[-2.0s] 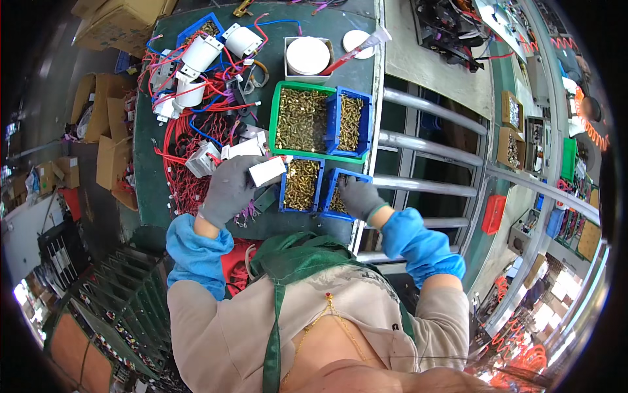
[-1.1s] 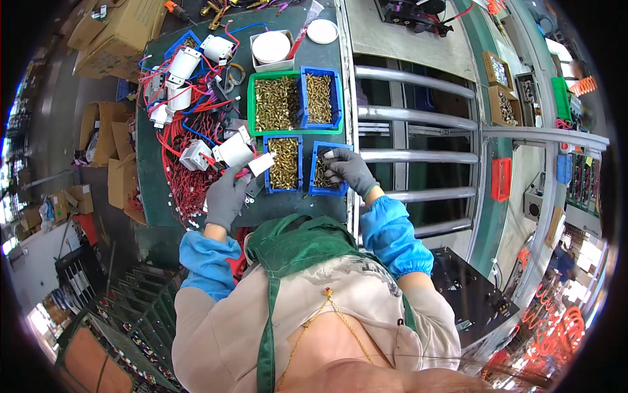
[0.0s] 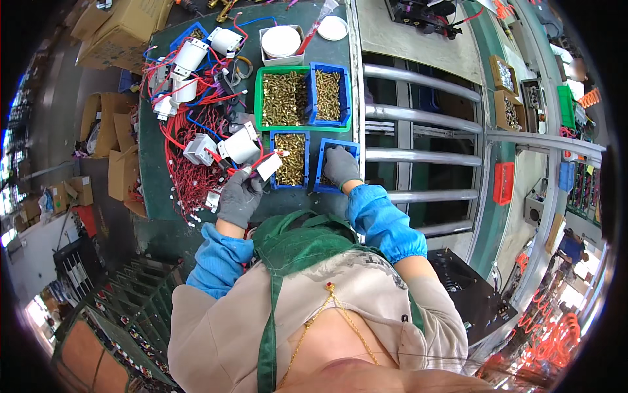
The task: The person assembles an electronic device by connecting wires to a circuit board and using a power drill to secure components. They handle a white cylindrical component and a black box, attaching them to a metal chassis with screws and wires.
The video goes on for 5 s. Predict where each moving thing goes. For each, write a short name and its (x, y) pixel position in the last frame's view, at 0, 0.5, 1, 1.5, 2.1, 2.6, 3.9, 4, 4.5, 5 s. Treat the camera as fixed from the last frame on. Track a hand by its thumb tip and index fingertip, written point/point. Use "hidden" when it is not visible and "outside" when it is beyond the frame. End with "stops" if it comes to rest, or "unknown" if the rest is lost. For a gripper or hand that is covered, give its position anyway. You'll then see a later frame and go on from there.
wired assembly of white cylinder, black box and breaker: (238, 149) (231, 147) (203, 75) hidden (500, 357) (484, 349) (479, 339) (479, 341) stops
left hand: (246, 169)/(248, 166) (233, 162)/(234, 152) (146, 110)/(151, 59) unknown
right hand: (327, 161)/(329, 158) (348, 161)/(348, 159) (398, 197)/(400, 187) (432, 371)/(437, 375) (422, 377)/(426, 378) (469, 362)/(475, 359) (468, 345)/(469, 340) (468, 354)/(471, 349) (466, 356)/(470, 354) (469, 344)/(470, 340)

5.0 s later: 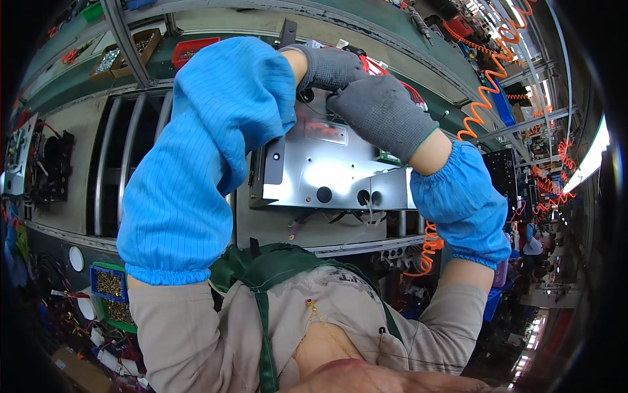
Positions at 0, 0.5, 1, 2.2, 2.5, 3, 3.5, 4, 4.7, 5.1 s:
wired assembly of white cylinder, black box and breaker: (371, 67) (375, 67) (367, 84) (363, 85) (358, 84) (354, 84) (359, 78) (350, 72) (331, 82) (338, 82)
black pneumatic screwdriver with orange coiled hose: hidden hidden hidden hidden (452, 243) (459, 154) (449, 130) (442, 119) (480, 127) (470, 80)
left hand: (347, 91)/(359, 90) (363, 92)/(370, 89) (368, 106)/(342, 95) (352, 111)/(332, 101) (350, 111)/(327, 98) (348, 110)/(324, 99) (352, 104)/(333, 97) (332, 86)/(325, 64) (320, 103)/(318, 87) (321, 104)/(323, 93)
right hand: (350, 108)/(342, 107) (352, 115)/(341, 111) (376, 212)/(373, 193) (430, 279)/(437, 270) (504, 246)/(521, 235) (499, 119)/(507, 109) (467, 124)/(466, 81) (427, 130)/(415, 98) (450, 147)/(444, 111) (441, 76)/(425, 72)

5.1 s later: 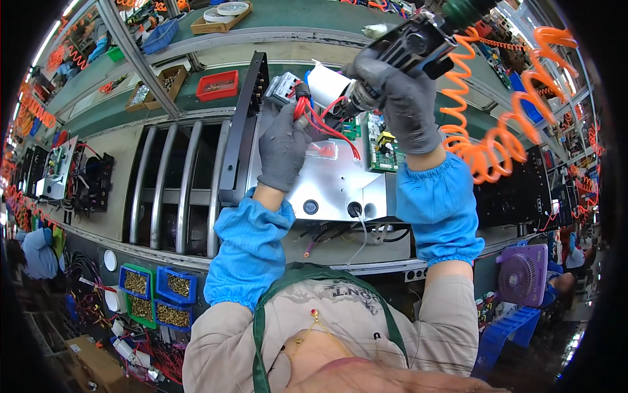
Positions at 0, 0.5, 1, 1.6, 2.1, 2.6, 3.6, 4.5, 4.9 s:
wired assembly of white cylinder, black box and breaker: (312, 96) (312, 96) (313, 100) (314, 106) (316, 110) (318, 112) (346, 87) (305, 127) (313, 128)
black pneumatic screwdriver with orange coiled hose: (412, 51) (400, 53) (374, 53) (361, 62) (358, 61) (360, 62) (304, 49) (314, 36) (317, 35)
left hand: (299, 119)/(299, 109) (300, 122)/(302, 109) (308, 125)/(310, 112) (306, 129)/(312, 116) (305, 132)/(310, 119) (301, 132)/(306, 115) (288, 129)/(289, 123) (289, 129)/(284, 112) (298, 130)/(297, 118)
right hand: (371, 58)/(359, 61) (366, 60)/(357, 62) (341, 65)/(337, 66) (327, 82)/(332, 71) (324, 81)/(330, 71) (327, 77)/(329, 51) (301, 106)/(291, 74) (312, 92)/(308, 69) (312, 88)/(315, 69)

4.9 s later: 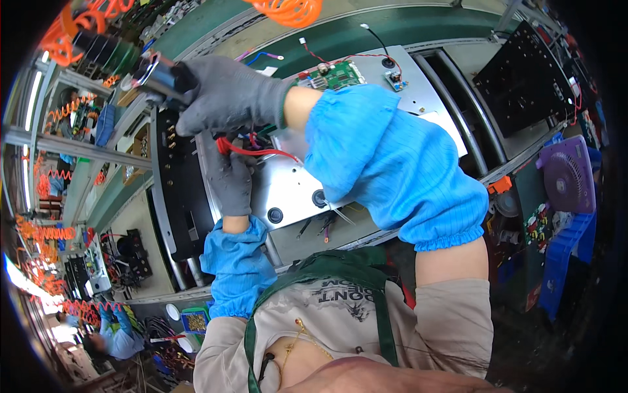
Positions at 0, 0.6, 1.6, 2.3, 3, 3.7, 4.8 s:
wired assembly of white cylinder, black box and breaker: (234, 143) (210, 129) (199, 170) stops
black pneumatic screwdriver with orange coiled hose: (157, 77) (204, 59) (215, 50) (175, 82) (177, 112) (167, 115) (174, 90)
left hand: (236, 144)/(230, 132) (250, 144)/(243, 129) (259, 161)/(215, 144) (260, 162)/(225, 143) (257, 161)/(234, 145) stops
right hand: (186, 125)/(185, 100) (198, 106)/(202, 95) (207, 90)/(214, 89) (181, 131)/(177, 128) (179, 164)/(174, 152) (173, 164)/(170, 151) (173, 135)/(179, 129)

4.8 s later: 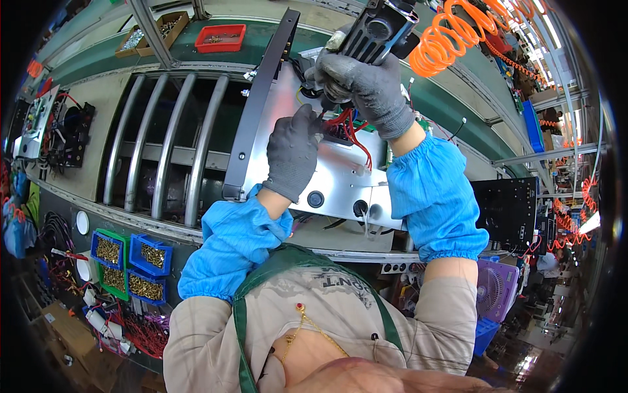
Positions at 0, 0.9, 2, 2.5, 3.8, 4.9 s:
black pneumatic screwdriver with orange coiled hose: (375, 37) (374, 39) (478, 93) (457, 100) (446, 83) (479, 105)
left hand: (309, 138)/(309, 108) (307, 163)/(306, 141) (313, 161)/(313, 144) (312, 163)/(312, 144) (315, 167)/(318, 151) (317, 167)/(321, 154)
right hand: (325, 62)/(324, 61) (324, 66)/(323, 62) (428, 93)/(426, 76) (409, 95)/(404, 91) (392, 92)/(392, 79) (453, 99)/(448, 88)

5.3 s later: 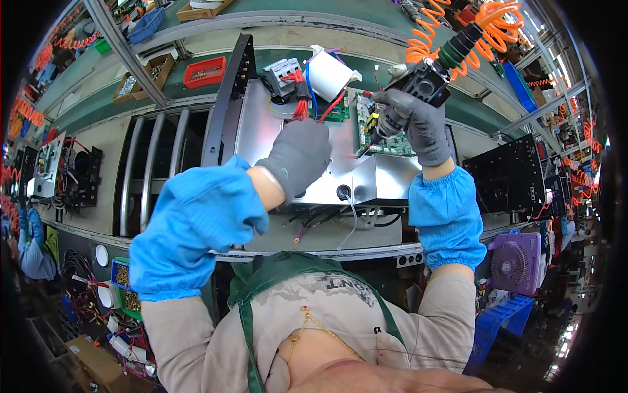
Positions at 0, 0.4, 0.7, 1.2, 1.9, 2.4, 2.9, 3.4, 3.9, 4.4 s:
wired assembly of white cylinder, black box and breaker: (312, 83) (316, 79) (316, 79) (327, 86) (316, 160) (309, 141) (309, 136) (309, 132) (334, 153) (334, 153)
black pneumatic screwdriver with orange coiled hose: (420, 88) (420, 90) (420, 91) (427, 85) (427, 88) (432, 95) (431, 95) (423, 112) (439, 83) (449, 87)
left hand: (320, 159)/(321, 152) (264, 69)/(259, 70) (305, 37)/(297, 35) (343, 57)/(319, 55) (294, 215)/(296, 204) (319, 187)/(347, 165) (315, 185)/(331, 151) (330, 184)/(335, 162) (167, 299)/(155, 302) (168, 303)/(162, 301)
right hand: (391, 100)/(392, 89) (391, 106)/(390, 89) (386, 102)/(393, 84) (397, 94)/(394, 81) (407, 99)/(403, 79) (415, 95)/(405, 86) (405, 111)/(400, 87) (404, 127)/(398, 97) (418, 100)/(409, 91) (425, 89)/(418, 91)

